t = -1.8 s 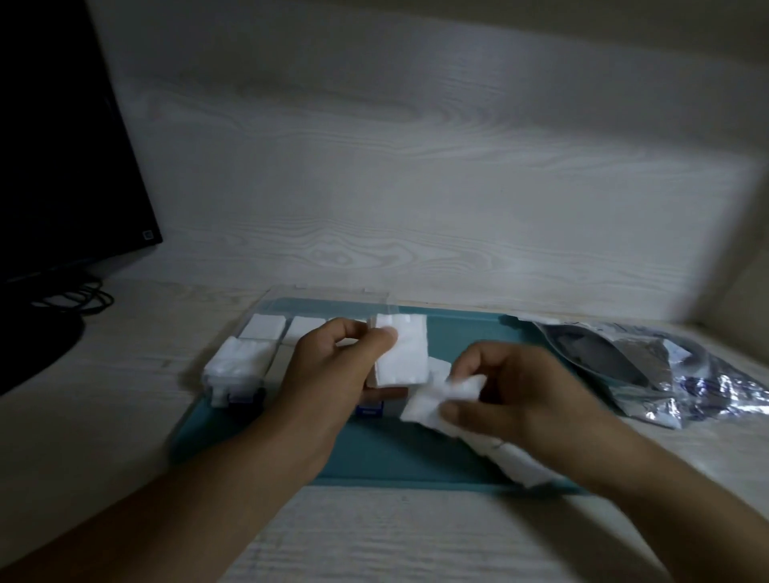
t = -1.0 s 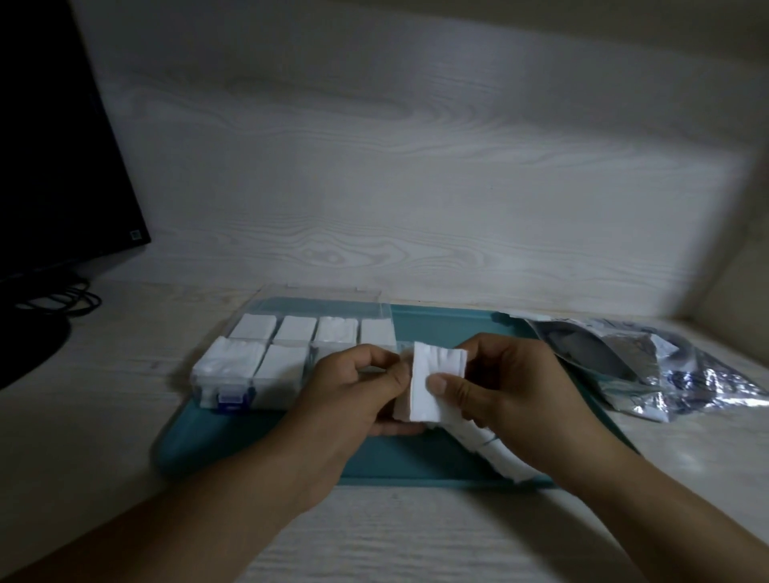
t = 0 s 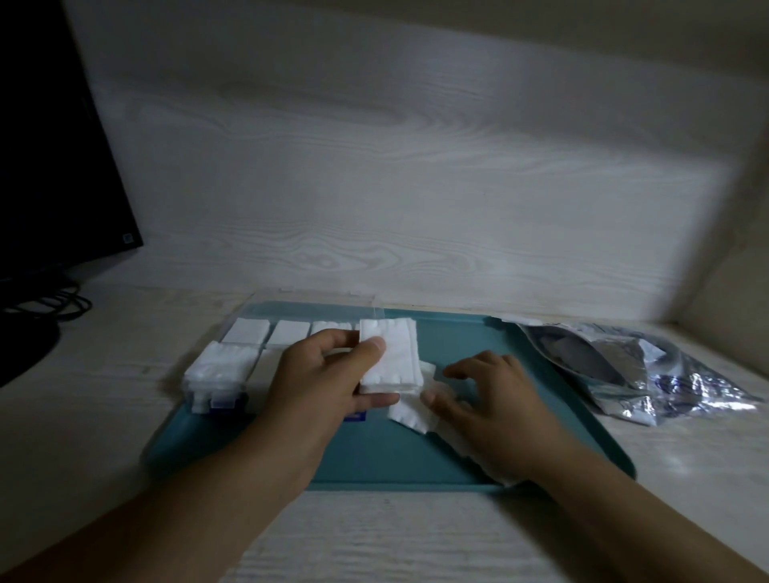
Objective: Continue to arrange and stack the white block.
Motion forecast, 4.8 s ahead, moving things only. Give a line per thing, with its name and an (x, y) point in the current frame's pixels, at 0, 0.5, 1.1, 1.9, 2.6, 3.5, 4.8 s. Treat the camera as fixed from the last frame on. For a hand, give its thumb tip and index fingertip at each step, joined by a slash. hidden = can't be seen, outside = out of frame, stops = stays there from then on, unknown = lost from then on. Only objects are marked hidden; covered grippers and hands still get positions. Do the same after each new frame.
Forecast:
thick stack of white cotton pads: (390, 355) (393, 358) (391, 372) (413, 386) (417, 384) (392, 344) (400, 383)
white cotton pad: (417, 409) (424, 408) (430, 366) (420, 384) hidden hidden hidden
white cotton pad: hidden hidden hidden hidden hidden (436, 403) (433, 382)
left hand: (379, 341)/(381, 342) (383, 345)/(385, 343) (394, 363)/(399, 358) (393, 356)/(406, 359) (417, 379)/(405, 362) (379, 332)/(378, 340) (405, 381)/(407, 369)
right hand: (421, 391)/(437, 368) (422, 417)/(442, 402) (438, 369)/(442, 376) (422, 375)/(434, 383) (436, 369)/(441, 371) (454, 365)/(463, 359) (425, 371)/(434, 377)

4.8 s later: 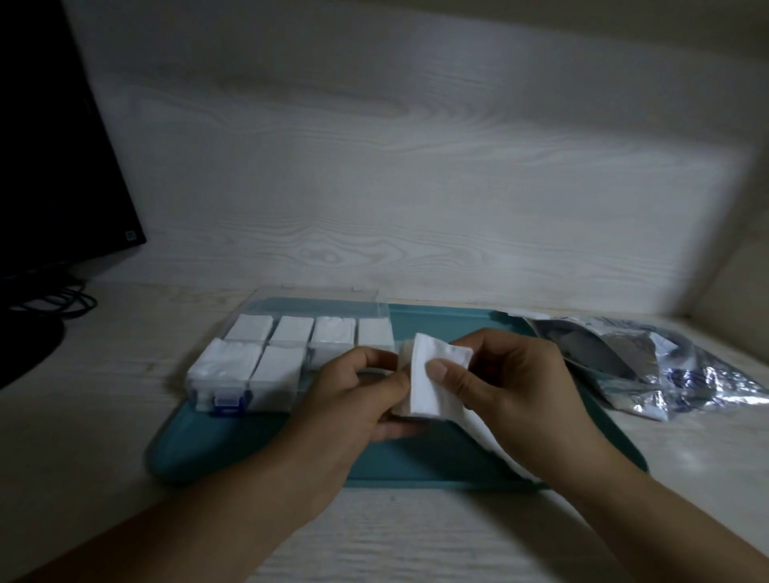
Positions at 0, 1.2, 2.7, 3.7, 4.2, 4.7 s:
thick stack of white cotton pads: (405, 379) (422, 376) (386, 358) (411, 365) (413, 363) (417, 371)
white cotton pad: (439, 377) (426, 373) (424, 352) (426, 363) hidden hidden
left hand: (409, 377)/(411, 364) (410, 357)/(411, 353) (395, 340)/(393, 336) (403, 357)/(406, 346) (413, 354)/(399, 340) (422, 357)/(410, 342)
right hand: (431, 366)/(439, 372) (427, 382)/(429, 341) (434, 369)/(423, 378) (422, 363)/(435, 395) (427, 366)/(436, 396) (440, 355)/(414, 348)

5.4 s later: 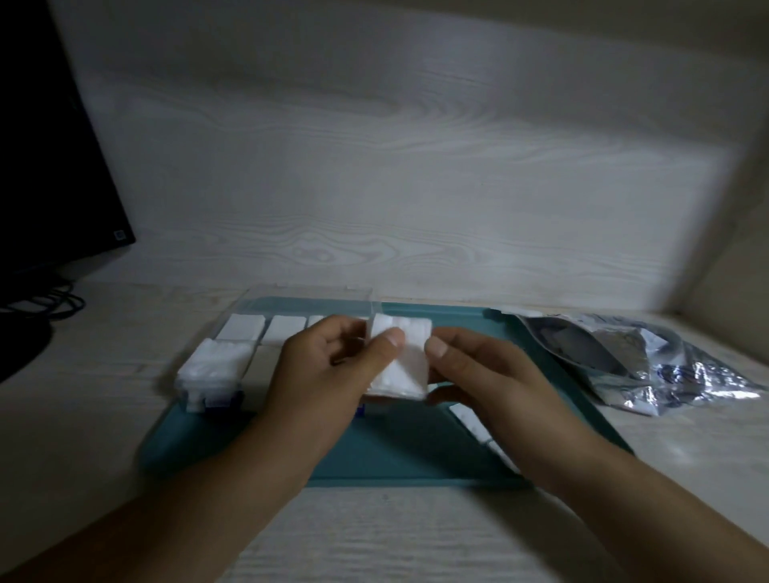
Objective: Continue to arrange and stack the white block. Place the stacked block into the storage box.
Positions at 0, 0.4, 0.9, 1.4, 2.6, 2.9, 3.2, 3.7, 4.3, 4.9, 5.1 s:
thick stack of white cotton pads: (399, 357) (421, 361) (437, 342) (319, 340) (319, 394) (320, 395) hidden hidden hidden hidden hidden
thin stack of smooth white pads: hidden hidden (408, 384) (408, 384) (408, 384) (408, 384) (408, 384) (419, 374) (447, 331) (366, 348) (371, 348)
left hand: (394, 334)/(392, 331) (406, 348)/(405, 345) (332, 275)/(339, 276) (292, 312)/(291, 320) (335, 362)/(322, 368) (326, 352)/(341, 354) (337, 360)/(356, 360) (382, 354)/(377, 340) (380, 322)/(393, 326) (352, 334)/(369, 322) (356, 340)/(373, 325)
right hand: (421, 347)/(406, 342) (438, 353)/(425, 343) (448, 337)/(434, 352) (319, 327)/(342, 343) (336, 370)/(359, 335) (366, 321)/(361, 309) (436, 343)/(431, 322) (406, 392)/(404, 351) (437, 341)/(444, 343) (389, 339)/(402, 308) (406, 342)/(404, 345)

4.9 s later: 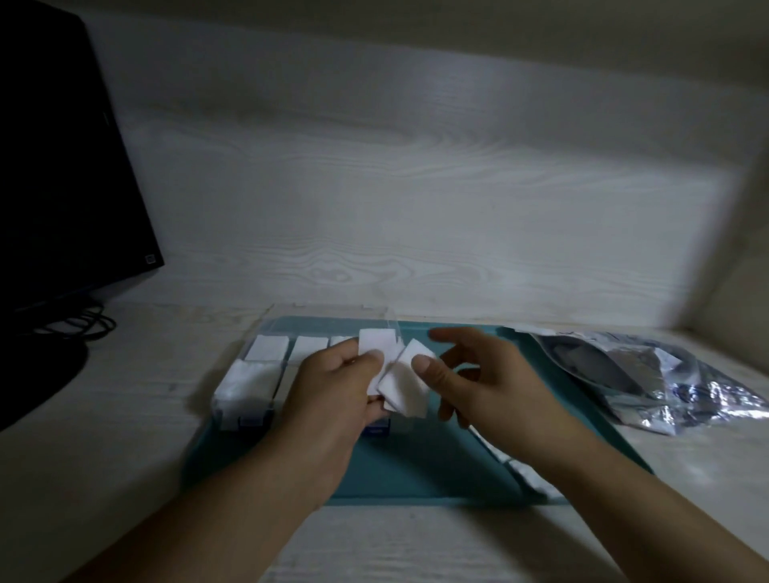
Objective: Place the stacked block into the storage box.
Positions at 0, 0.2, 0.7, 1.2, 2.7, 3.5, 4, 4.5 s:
left hand: (377, 356)/(393, 344) (381, 362)/(397, 347) (377, 340)/(416, 354) (375, 335)/(416, 354) (405, 342)/(438, 344) (388, 336)/(431, 351) (418, 345)/(444, 339) (393, 344)/(433, 349)
right hand: (414, 362)/(424, 331) (429, 364)/(427, 367) (425, 363)/(420, 367) (388, 412)/(392, 322) (397, 416)/(412, 306) (394, 425)/(399, 318) (399, 412)/(413, 308) (391, 423)/(404, 316)

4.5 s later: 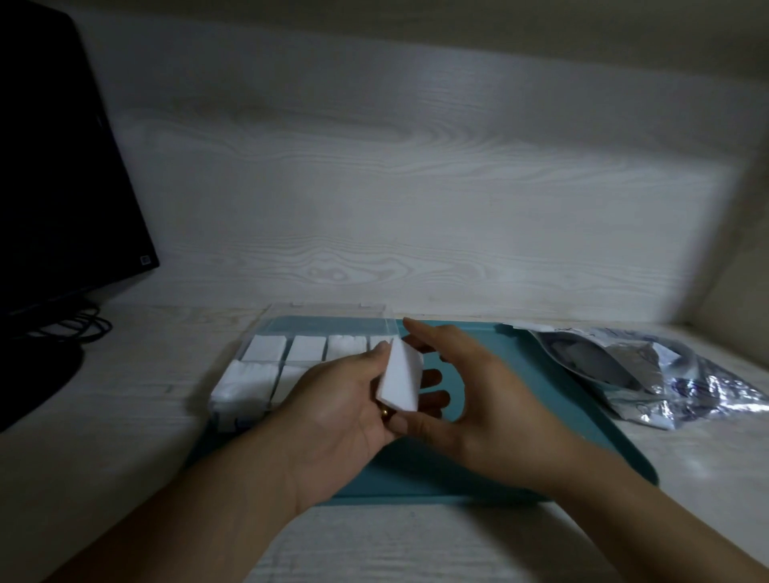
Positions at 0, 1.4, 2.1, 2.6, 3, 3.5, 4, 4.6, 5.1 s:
thin stack of smooth white pads: (400, 375) (410, 367) (411, 366) (410, 366) (416, 370) (347, 346) (295, 377) (294, 384) (291, 389)
left hand: (391, 342)/(431, 347) (404, 345)/(427, 349) (407, 343)/(433, 346) (407, 340)/(433, 342) (416, 347)/(436, 352) (272, 309)/(276, 325) (271, 356)/(246, 366) (279, 380)/(248, 375) (286, 374)/(263, 369)
right hand: (390, 422)/(401, 314) (398, 407)/(418, 374) (398, 404)/(417, 367) (397, 402)/(415, 371) (434, 349)/(428, 351) (363, 328)/(359, 331) (305, 360)/(306, 356) (309, 370)/(310, 365) (320, 362)/(319, 377)

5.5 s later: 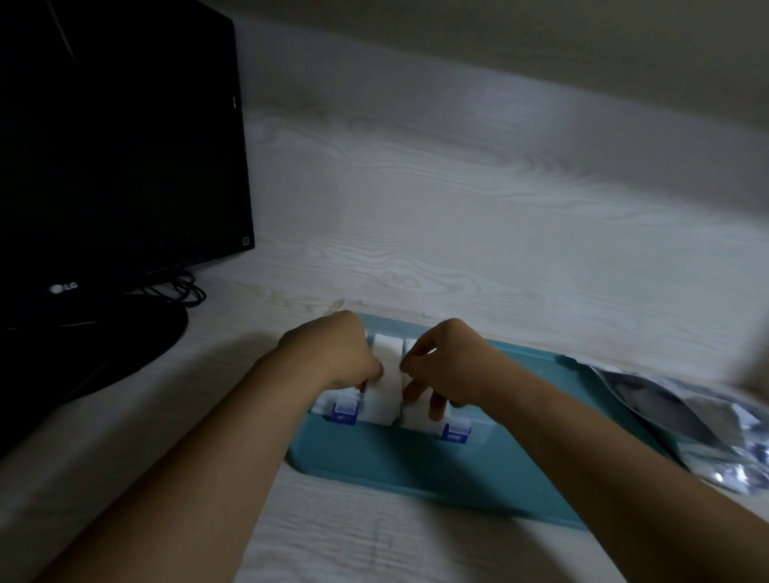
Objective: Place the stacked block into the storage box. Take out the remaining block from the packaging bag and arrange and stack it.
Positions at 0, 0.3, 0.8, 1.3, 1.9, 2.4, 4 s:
white cotton pad: hidden hidden (617, 479) (617, 479) (586, 439) hidden hidden
silver foil packaging bag: (682, 423) (682, 423) (682, 423) (682, 423) (682, 423) (667, 418) (532, 409)
left hand: (377, 371)/(361, 363) (377, 369)/(363, 362) (406, 355)/(406, 363) (469, 349)/(453, 375) (557, 472)/(531, 483) (563, 456)/(552, 470) (548, 435)/(543, 418)
right hand: (416, 368)/(410, 382) (414, 366)/(408, 381) (512, 339)/(501, 345) (590, 445)/(595, 425) (576, 424)/(583, 424) (660, 393)/(707, 425) (616, 384)/(638, 411)

